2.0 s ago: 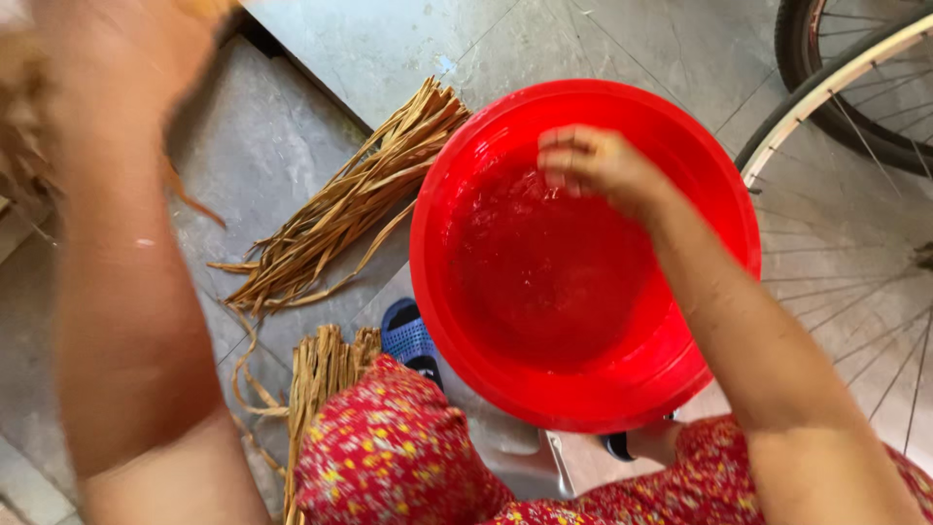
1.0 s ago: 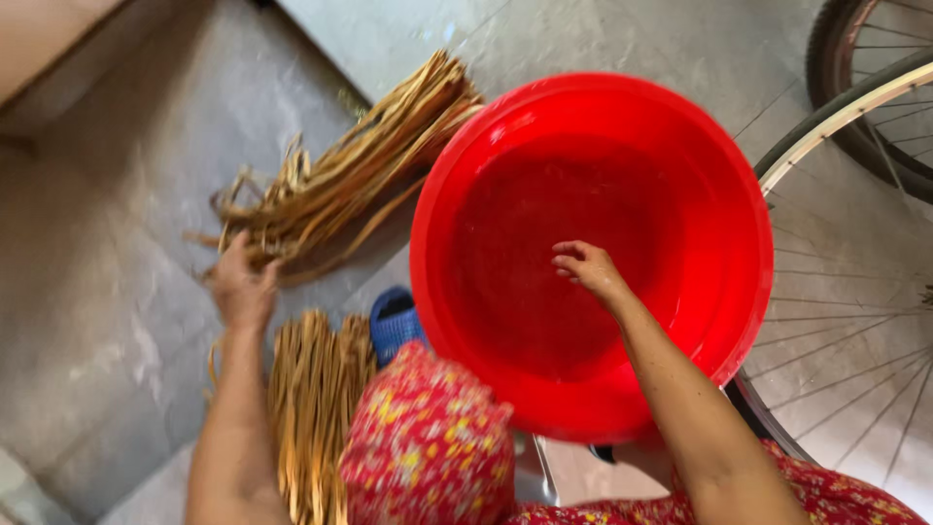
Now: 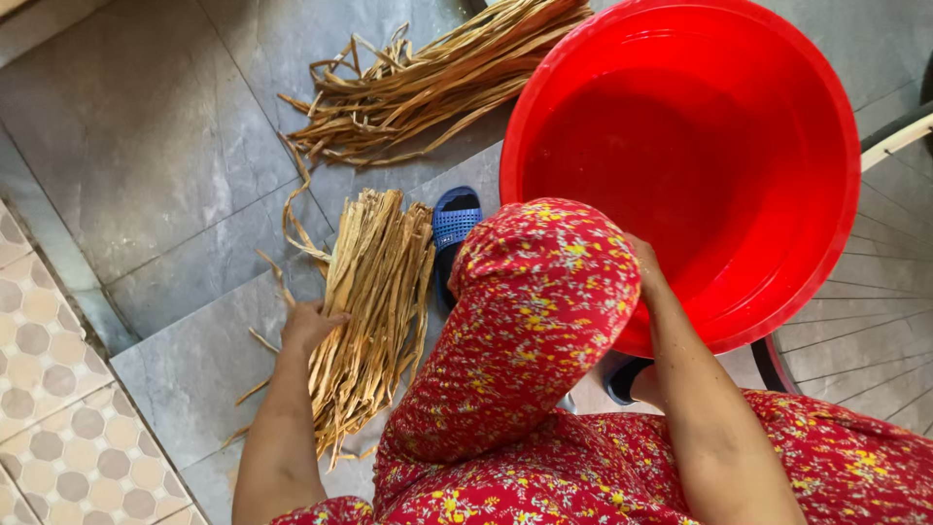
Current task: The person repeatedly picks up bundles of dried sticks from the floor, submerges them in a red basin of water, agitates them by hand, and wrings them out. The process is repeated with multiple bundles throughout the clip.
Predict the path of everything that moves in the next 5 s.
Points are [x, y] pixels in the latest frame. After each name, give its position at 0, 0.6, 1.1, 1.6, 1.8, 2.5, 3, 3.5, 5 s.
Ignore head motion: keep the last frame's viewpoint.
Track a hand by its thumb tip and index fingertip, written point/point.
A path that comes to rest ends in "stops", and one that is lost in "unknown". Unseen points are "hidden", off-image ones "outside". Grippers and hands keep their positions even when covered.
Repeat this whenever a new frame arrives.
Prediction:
bundle of dried tan stalks: [350, 299] [318, 280] [289, 182] [751, 26] [858, 124] [589, 241] [592, 260] [606, 252] [630, 216]
left hand: [346, 320]/[333, 310] [312, 299]/[313, 286] [284, 224]/[282, 191] [768, 81]/outside [813, 187]/[872, 95] [605, 267]/[594, 248] [633, 200]/[604, 199] [672, 181]/[628, 174] [659, 152]/[679, 166]
right hand: [613, 239]/[604, 237] [604, 247]/[602, 240] [608, 239]/[605, 231] [817, 191]/[779, 124] outside [642, 232]/[640, 231] [629, 234]/[622, 235] [742, 211]/[705, 211] [662, 166]/[655, 169]

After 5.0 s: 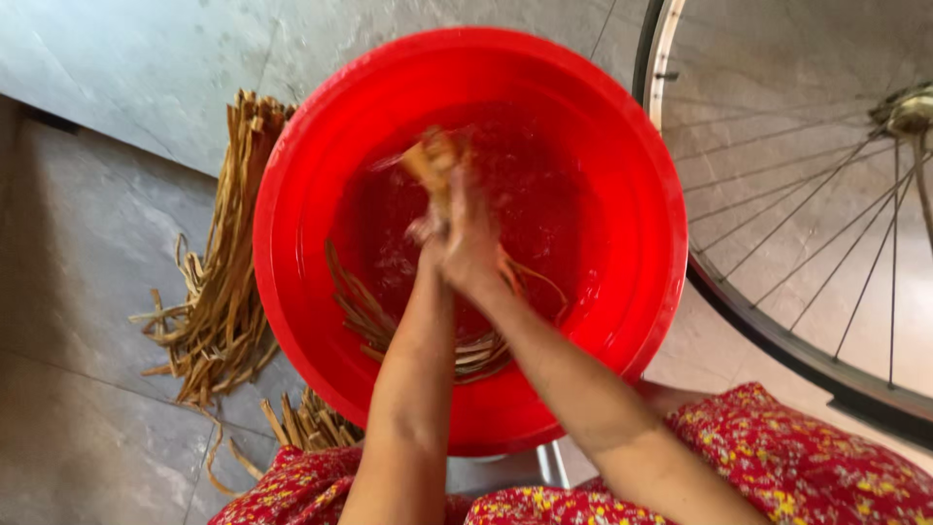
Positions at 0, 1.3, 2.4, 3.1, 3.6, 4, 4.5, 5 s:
bundle of dried tan stalks: [464, 270] [468, 266] [467, 254] [467, 279] [444, 285] [445, 235] [435, 253] [425, 246]
left hand: [424, 207]/[467, 179] [433, 208]/[469, 186] [425, 202]/[477, 182] [481, 229]/[480, 234] [431, 236]/[430, 239] [345, 176]/[356, 195] [386, 241]/[401, 235] [440, 226]/[458, 225]
right hand: [449, 200]/[456, 188] [448, 214]/[477, 170] [460, 231]/[485, 200] [486, 262]/[466, 250] [447, 330]/[441, 316] [482, 265]/[477, 242] [492, 267]/[492, 260] [522, 246]/[522, 243]

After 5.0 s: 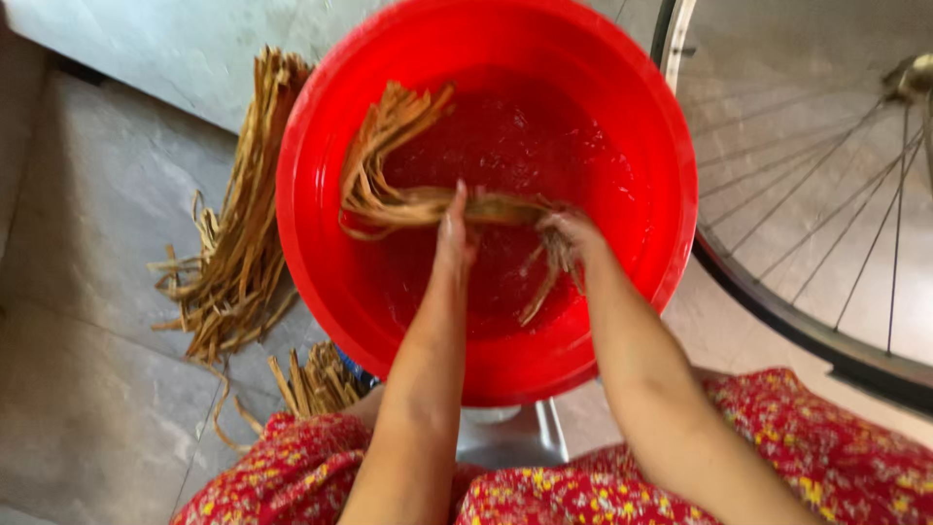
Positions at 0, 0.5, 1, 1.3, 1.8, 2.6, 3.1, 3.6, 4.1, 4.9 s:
bundle of dried tan stalks: [445, 207] [428, 211] [428, 202] [427, 202] [428, 201] [417, 207] [415, 205] [412, 201] [420, 197] [430, 230]
left hand: [460, 185]/[478, 186] [479, 187]/[491, 170] [460, 176]/[484, 166] [445, 177]/[468, 178] [483, 179]/[503, 169] [443, 182]/[458, 177] [464, 184]/[488, 174] [464, 190]/[484, 187] [471, 209]/[480, 206] [409, 210]/[447, 187]
right hand: [542, 209]/[542, 207] [497, 169]/[498, 176] [486, 169]/[489, 174] [582, 161]/[577, 169] [480, 165]/[501, 151] [557, 168]/[568, 166] [472, 176]/[491, 153] [467, 193]/[464, 187] [488, 182]/[496, 145] [420, 243]/[440, 217]

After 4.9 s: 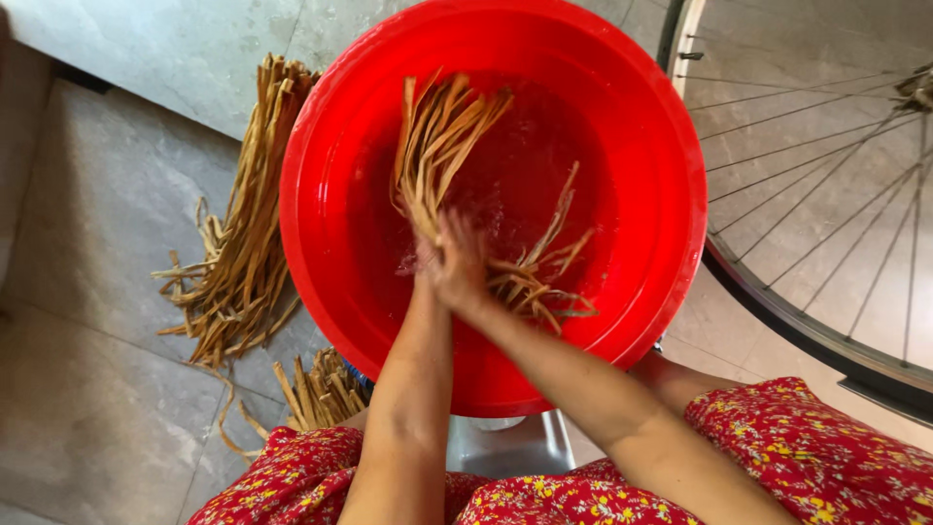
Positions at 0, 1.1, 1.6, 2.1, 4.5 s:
bundle of dried tan stalks: [437, 233] [500, 239] [494, 231] [498, 233] [453, 229]
left hand: [416, 213]/[454, 189] [406, 180]/[464, 183] [465, 189]/[485, 185] [464, 195]/[481, 191] [504, 242]/[504, 218]
right hand: [427, 247]/[448, 220] [501, 171]/[506, 165] [498, 176]/[496, 173] [507, 179]/[513, 172] [538, 254]/[527, 247]

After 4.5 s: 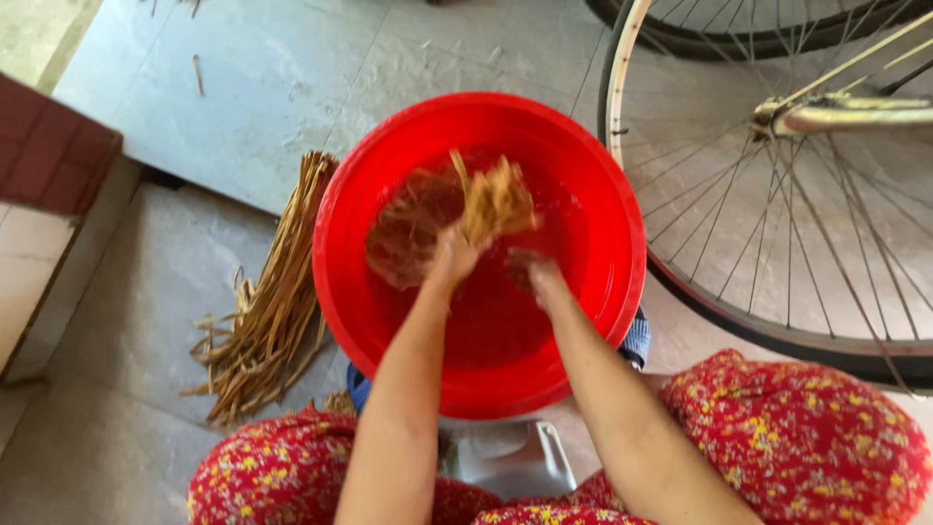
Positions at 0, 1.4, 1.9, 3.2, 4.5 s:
bundle of dried tan stalks: [452, 226] [429, 209] [461, 241] [456, 232] [455, 226]
left hand: [491, 235]/[491, 218] [466, 219]/[468, 186] [481, 248]/[499, 213] [453, 256]/[482, 200] [462, 223]/[472, 197]
right hand: [521, 259]/[512, 257] [437, 204]/[418, 134] [484, 208]/[477, 155] [493, 206]/[477, 159] [485, 178]/[476, 145]

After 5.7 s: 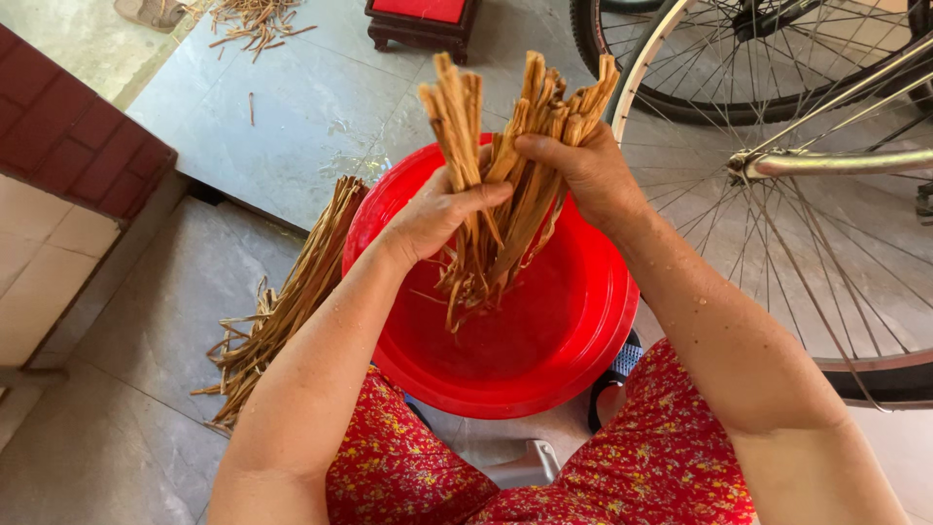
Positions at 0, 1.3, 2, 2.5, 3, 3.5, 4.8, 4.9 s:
bundle of dried tan stalks: [503, 190] [497, 191] [507, 188] [494, 185] [496, 191] [506, 191] [469, 212] [473, 215]
left hand: [506, 190]/[517, 159] [479, 149]/[477, 137] [507, 191]/[509, 175] [503, 184]/[501, 159] [505, 205]/[505, 165] [515, 206]/[518, 168] [500, 231]/[504, 217] [501, 234]/[505, 219]
right hand: [525, 143]/[522, 126] [525, 144]/[522, 131] [528, 134]/[526, 123] [504, 163]/[500, 146] [485, 181]/[481, 162] [514, 148]/[509, 128] [585, 74]/[584, 71] [562, 108]/[555, 97]

